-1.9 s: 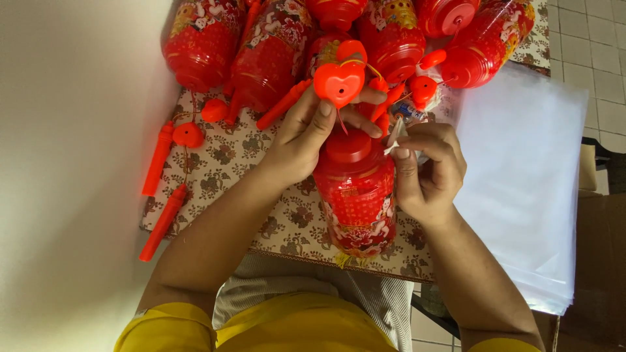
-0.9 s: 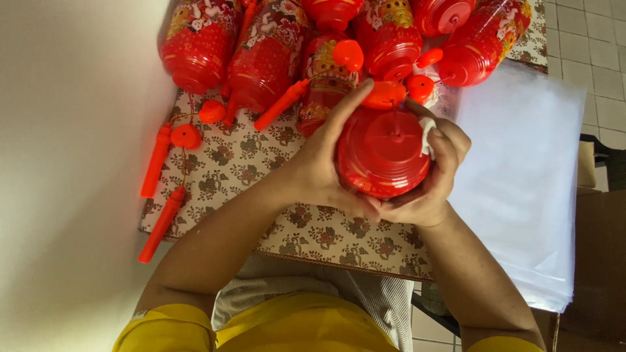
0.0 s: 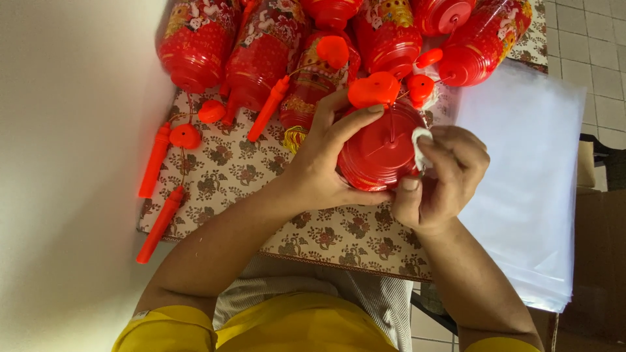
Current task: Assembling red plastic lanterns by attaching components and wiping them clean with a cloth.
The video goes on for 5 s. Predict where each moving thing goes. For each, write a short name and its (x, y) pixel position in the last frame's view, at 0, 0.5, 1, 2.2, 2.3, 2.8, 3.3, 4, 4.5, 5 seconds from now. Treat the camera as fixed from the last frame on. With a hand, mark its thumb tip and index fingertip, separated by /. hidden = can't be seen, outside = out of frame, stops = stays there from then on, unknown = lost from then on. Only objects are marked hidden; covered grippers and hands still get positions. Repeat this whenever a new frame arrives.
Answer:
red plastic lantern with heart-shaped hanger: (379, 149) (382, 152) (382, 150) (382, 151) (382, 152) (382, 151) (383, 150) (380, 159) (377, 165) (373, 171)
small white wiping cloth: (421, 148) (411, 152) (422, 157) (429, 175) (411, 183) (398, 175) (391, 174) (445, 165) (450, 155) (456, 153)
left hand: (393, 197)/(372, 113) (397, 199)/(382, 121) (394, 200)/(378, 118) (394, 204)/(379, 117) (393, 203)/(381, 119) (391, 202)/(378, 116) (397, 199)/(379, 116) (391, 210)/(374, 122) (370, 205)/(365, 115) (349, 147)/(375, 106)
right hand: (416, 176)/(423, 140) (407, 199)/(406, 162) (435, 169)/(410, 156) (431, 164)/(436, 166) (409, 177)/(418, 184) (404, 172)/(400, 180) (388, 173)/(390, 176) (431, 159)/(448, 155) (437, 142)/(450, 141) (441, 139)/(453, 135)

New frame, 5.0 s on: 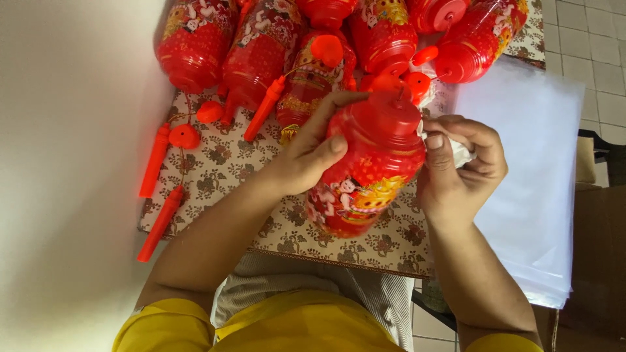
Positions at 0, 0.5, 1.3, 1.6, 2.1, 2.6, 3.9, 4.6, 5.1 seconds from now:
red plastic lantern with heart-shaped hanger: (368, 166) (366, 167) (365, 173) (364, 177) (366, 182) (365, 182) (367, 186) (368, 190) (362, 190)
small white wiping cloth: (451, 148) (443, 149) (443, 163) (433, 183) (439, 180) (437, 186) (447, 169) (448, 155) (424, 150)
left hand: (344, 142)/(369, 102) (348, 170)/(370, 100) (360, 191)/(368, 108) (364, 202)/(377, 120) (355, 213)/(389, 136) (356, 208)/(387, 134) (356, 210)/(394, 139) (350, 216)/(395, 145) (350, 212)/(391, 145)
right hand: (436, 133)/(448, 130) (424, 141)/(424, 133) (420, 152)/(417, 149) (416, 174)/(402, 162) (431, 173)/(414, 161) (422, 179)/(413, 165) (434, 154)/(415, 145) (419, 144)/(417, 142) (420, 143)/(412, 138)

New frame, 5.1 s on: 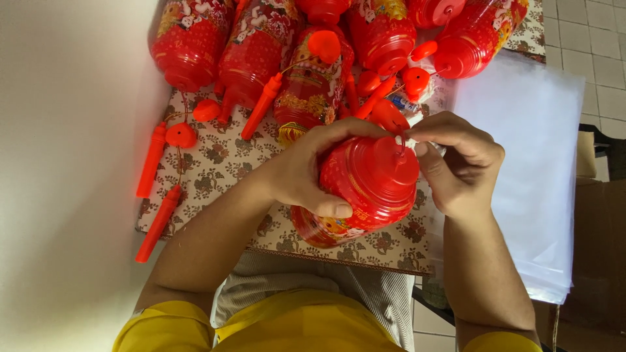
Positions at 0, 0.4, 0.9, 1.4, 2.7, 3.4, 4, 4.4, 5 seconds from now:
red plastic lantern with heart-shaped hanger: (360, 189) (359, 188) (362, 186) (361, 172) (361, 176) (360, 168) (358, 157) (354, 157) (356, 169)
small white wiping cloth: (423, 147) (415, 146) (421, 151) (426, 169) (419, 157) (422, 140) (375, 152) (395, 153) (410, 139)
left hand: (348, 211)/(389, 142) (343, 206)/(383, 135) (347, 209)/(382, 132) (358, 200)/(377, 120) (352, 219)/(367, 113) (360, 200)/(366, 121) (375, 190)/(362, 110) (368, 190)/(356, 106) (348, 190)/(352, 104)
right hand: (418, 140)/(410, 135) (415, 141)/(405, 138) (425, 146)/(417, 144) (416, 162)/(415, 156) (416, 158)/(416, 142) (407, 136)/(410, 133) (392, 187)/(380, 166) (383, 193)/(377, 177) (419, 165)/(410, 124)

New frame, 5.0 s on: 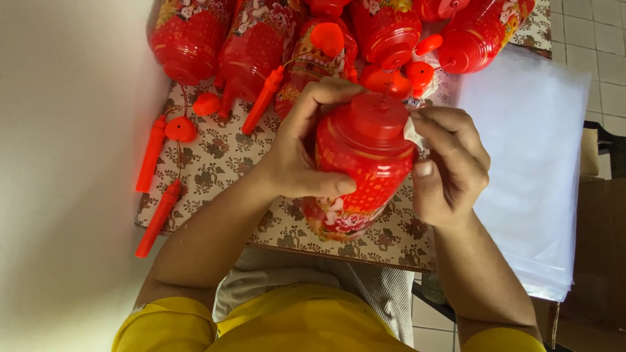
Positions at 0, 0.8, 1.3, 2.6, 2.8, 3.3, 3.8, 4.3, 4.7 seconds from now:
red plastic lantern with heart-shaped hanger: (360, 166) (341, 138) (357, 140) (362, 134) (366, 136) (362, 138) (365, 136) stops
small white wiping cloth: (415, 135) (370, 125) (409, 98) (394, 143) (416, 112) (408, 142) (404, 149) (426, 133) (401, 144)
left hand: (351, 187)/(356, 98) (325, 131)/(323, 62) (349, 154)/(345, 70) (352, 169)/(361, 70) (354, 169)/(364, 72) (355, 175)/(363, 73) (356, 175)/(362, 74) (371, 184)/(348, 74) (368, 185)/(352, 75)
right hand: (425, 162)/(415, 120) (354, 210)/(359, 153) (345, 194)/(407, 84) (369, 207)/(386, 145) (393, 184)/(418, 103) (383, 213)/(395, 145) (386, 212)/(392, 149) (408, 190)/(410, 134) (401, 193)/(399, 151)

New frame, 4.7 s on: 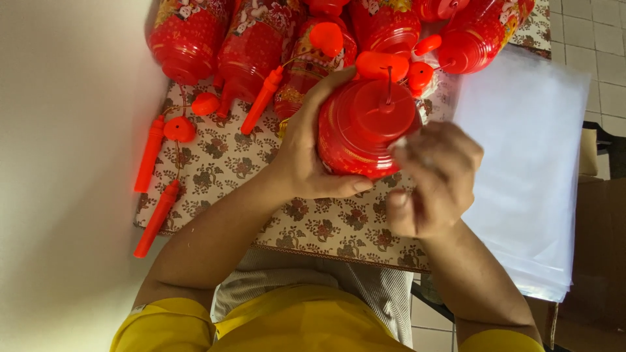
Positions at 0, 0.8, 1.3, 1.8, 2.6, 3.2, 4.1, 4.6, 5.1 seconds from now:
red plastic lantern with heart-shaped hanger: (366, 133) (364, 137) (359, 135) (357, 144) (351, 140) (350, 139) (347, 138) (355, 138) (360, 146)
small white wiping cloth: (400, 145) (416, 130) (407, 128) (412, 92) (405, 122) (382, 144) (396, 128) (388, 156) (394, 157)
left hand: (367, 186)/(351, 76) (353, 182)/(355, 74) (353, 170)/(351, 68) (322, 161)/(339, 81) (300, 110)/(343, 65) (313, 121)/(339, 67) (309, 129)/(331, 68) (340, 151)/(343, 75) (345, 156)/(353, 82)
right hand: (400, 195)/(398, 153) (424, 191)/(425, 137) (400, 190)/(410, 124) (405, 181)/(423, 102) (393, 196)/(401, 129) (383, 189)/(384, 154) (394, 180)/(397, 136) (389, 178)/(383, 163) (398, 170)/(404, 169)

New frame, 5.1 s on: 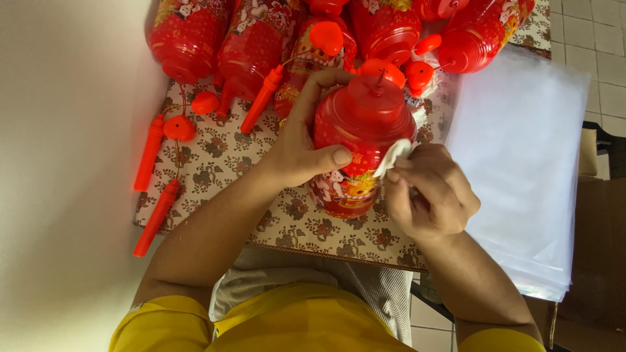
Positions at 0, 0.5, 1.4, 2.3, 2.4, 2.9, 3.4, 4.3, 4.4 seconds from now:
small white wiping cloth: (394, 156) (382, 156) (389, 161) (404, 155) (404, 155) (405, 129) (393, 154) (396, 149) (385, 160)
left hand: (345, 155)/(353, 81) (361, 187)/(365, 96) (330, 143)/(354, 74) (338, 164)/(360, 70) (344, 171)/(355, 69) (333, 144)/(348, 80) (322, 133)/(344, 76) (323, 136)/(342, 70) (325, 136)/(342, 70)
right hand: (397, 169)/(404, 168) (378, 188)/(364, 171) (403, 182)/(388, 148) (402, 172)/(408, 141) (407, 171)/(408, 139) (416, 146)/(413, 112) (395, 170)/(397, 147) (401, 165)/(396, 144) (385, 187)/(384, 157)

